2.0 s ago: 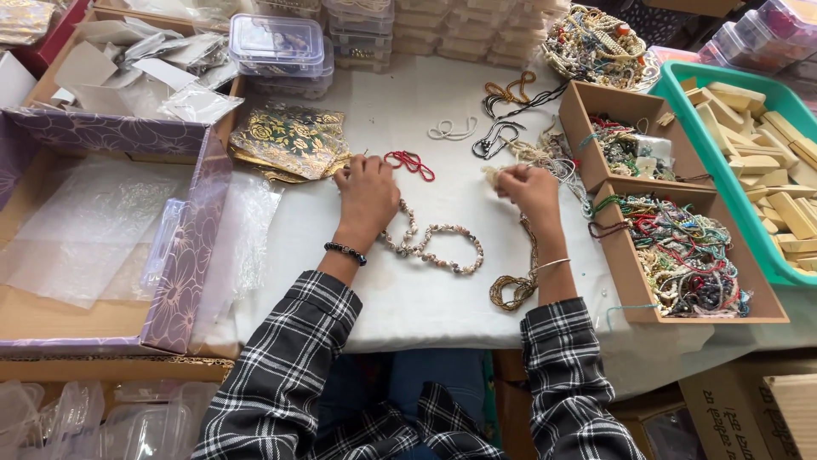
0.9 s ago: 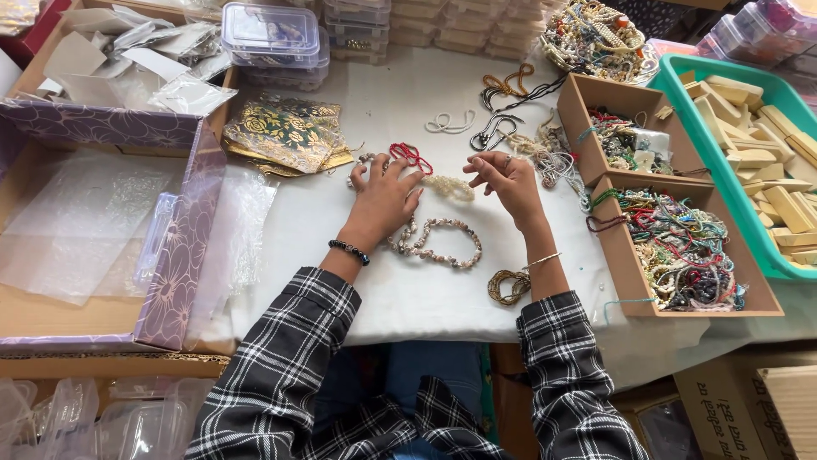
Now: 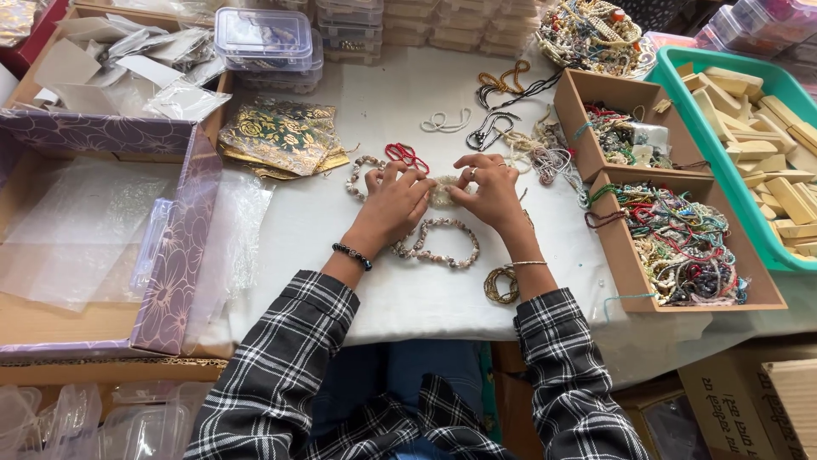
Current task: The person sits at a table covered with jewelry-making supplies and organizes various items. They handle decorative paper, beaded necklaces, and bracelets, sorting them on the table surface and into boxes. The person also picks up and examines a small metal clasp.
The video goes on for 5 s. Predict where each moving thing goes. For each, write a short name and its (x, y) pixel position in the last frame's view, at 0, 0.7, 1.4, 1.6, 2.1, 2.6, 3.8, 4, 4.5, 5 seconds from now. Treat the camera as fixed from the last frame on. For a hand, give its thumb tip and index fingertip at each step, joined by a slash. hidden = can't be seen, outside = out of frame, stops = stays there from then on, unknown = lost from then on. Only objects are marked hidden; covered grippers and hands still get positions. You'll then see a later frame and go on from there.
cream small-bead necklace: hidden hidden (497, 168) (487, 163) (475, 169) (472, 170) (433, 167) (434, 166) (425, 177) (423, 181)
left hand: (424, 199)/(432, 186) (422, 201)/(430, 184) (404, 174)/(400, 168) (409, 181)/(407, 165) (412, 184)/(410, 177) (413, 184)/(412, 180) (427, 170)/(430, 162) (426, 168)/(430, 162) (424, 171)/(427, 165) (423, 174)/(425, 166)
right hand: (450, 193)/(458, 193) (455, 192)/(454, 187) (523, 152)/(520, 144) (505, 178)/(486, 169) (494, 179)/(493, 169) (485, 170)/(485, 160) (434, 171)/(438, 159) (439, 169)/(443, 158) (438, 171)/(438, 162) (434, 176)/(435, 168)

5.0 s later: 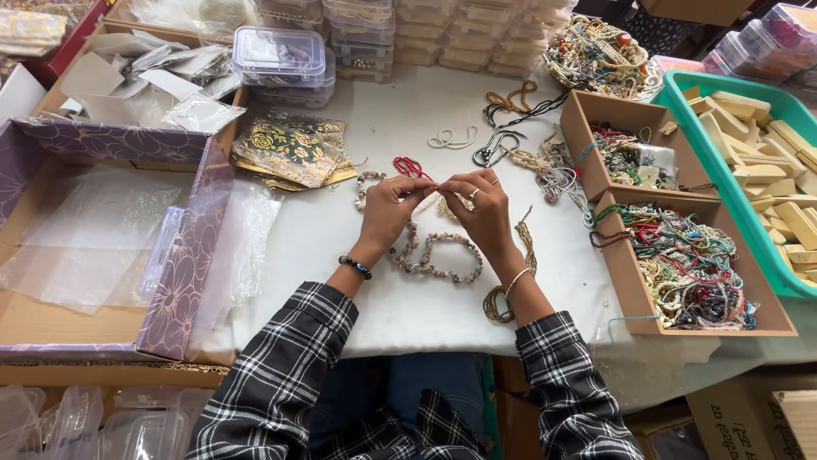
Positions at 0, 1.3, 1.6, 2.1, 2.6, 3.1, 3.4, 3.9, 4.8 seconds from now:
left hand: (432, 191)/(434, 182) (430, 184)/(417, 174) (435, 189)/(428, 180) (434, 187)/(424, 177) (430, 185)/(428, 177) (432, 188)/(429, 175) (433, 188)/(429, 173) (433, 188)/(430, 176) (437, 195)/(436, 187)

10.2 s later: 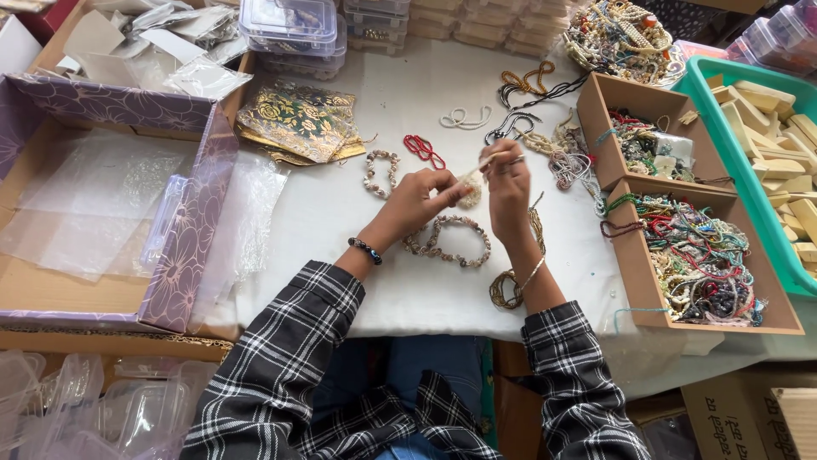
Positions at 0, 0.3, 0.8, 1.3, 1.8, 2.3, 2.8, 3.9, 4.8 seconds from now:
cream small-bead necklace: (472, 172) (434, 133) (453, 181) (445, 185) (561, 139) (518, 184) stops
thin white bead necklace: (465, 119) (465, 119) (465, 119) (465, 119) (465, 119) (465, 119) (459, 117) (429, 144) (417, 167)
left hand: (463, 186)/(454, 194) (394, 125)/(424, 124) (422, 138)/(470, 176) (416, 139)/(475, 162) (411, 146)/(429, 148) (397, 136)/(413, 137) (409, 138)/(416, 133) (401, 152)/(421, 165) (412, 141)/(429, 150)
right hand: (497, 153)/(490, 156) (531, 146)/(522, 148) (479, 163)/(477, 158) (460, 183)/(455, 151) (580, 139)/(573, 120) (507, 144)/(506, 132) (469, 120)/(471, 120) (450, 142)/(448, 137) (428, 179)/(419, 139)

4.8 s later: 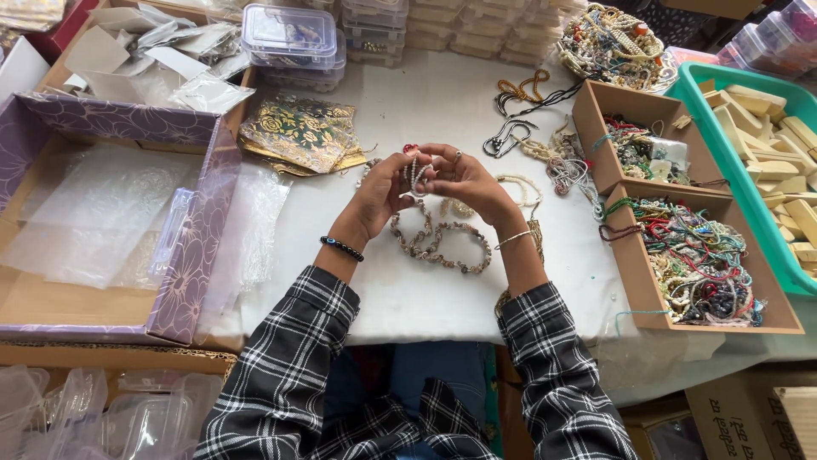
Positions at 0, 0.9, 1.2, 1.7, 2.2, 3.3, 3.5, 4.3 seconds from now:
thin white bead necklace: (415, 176) (421, 163) (416, 167) (384, 121) (373, 124) stops
beige beaded necklace with round pendant: (536, 149) (536, 149) (536, 149) (536, 149) (549, 148) (471, 163) (447, 144) (451, 183)
left hand: (409, 151)/(426, 159) (423, 166)/(402, 134) (412, 159)/(402, 141) (377, 158)/(377, 151) (379, 157)/(379, 153) (378, 135)/(385, 121) (363, 129)/(361, 115) (398, 135)/(407, 121)
right hand: (426, 187)/(417, 149) (440, 169)/(431, 163) (436, 170)/(433, 142) (399, 142)/(381, 117) (515, 149)/(525, 126) (552, 115)/(541, 117) (573, 121)/(560, 117) (532, 124)/(522, 113)

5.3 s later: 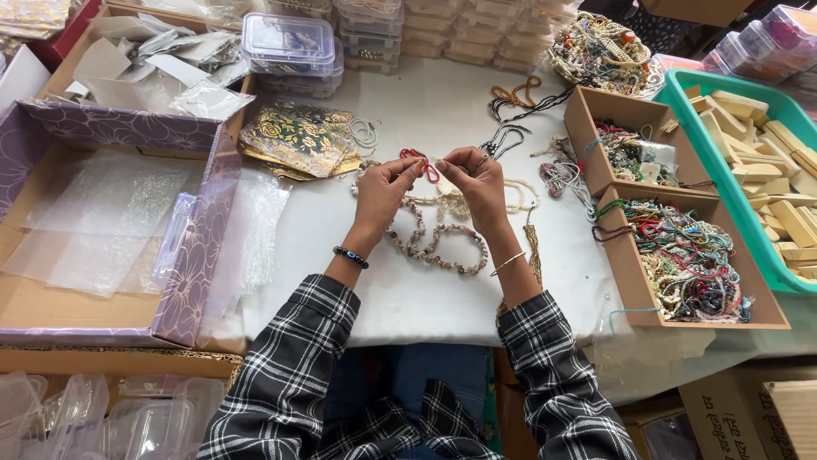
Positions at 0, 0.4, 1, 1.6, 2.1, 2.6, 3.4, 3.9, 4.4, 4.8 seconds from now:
right hand: (441, 164)/(444, 158) (441, 161)/(437, 155) (436, 164)/(436, 164) (437, 168)/(433, 156) (437, 174)/(442, 161) (430, 176)/(435, 169) (432, 172)/(433, 165) (430, 173)/(427, 167) (444, 161)/(440, 162) (443, 165)/(441, 166)

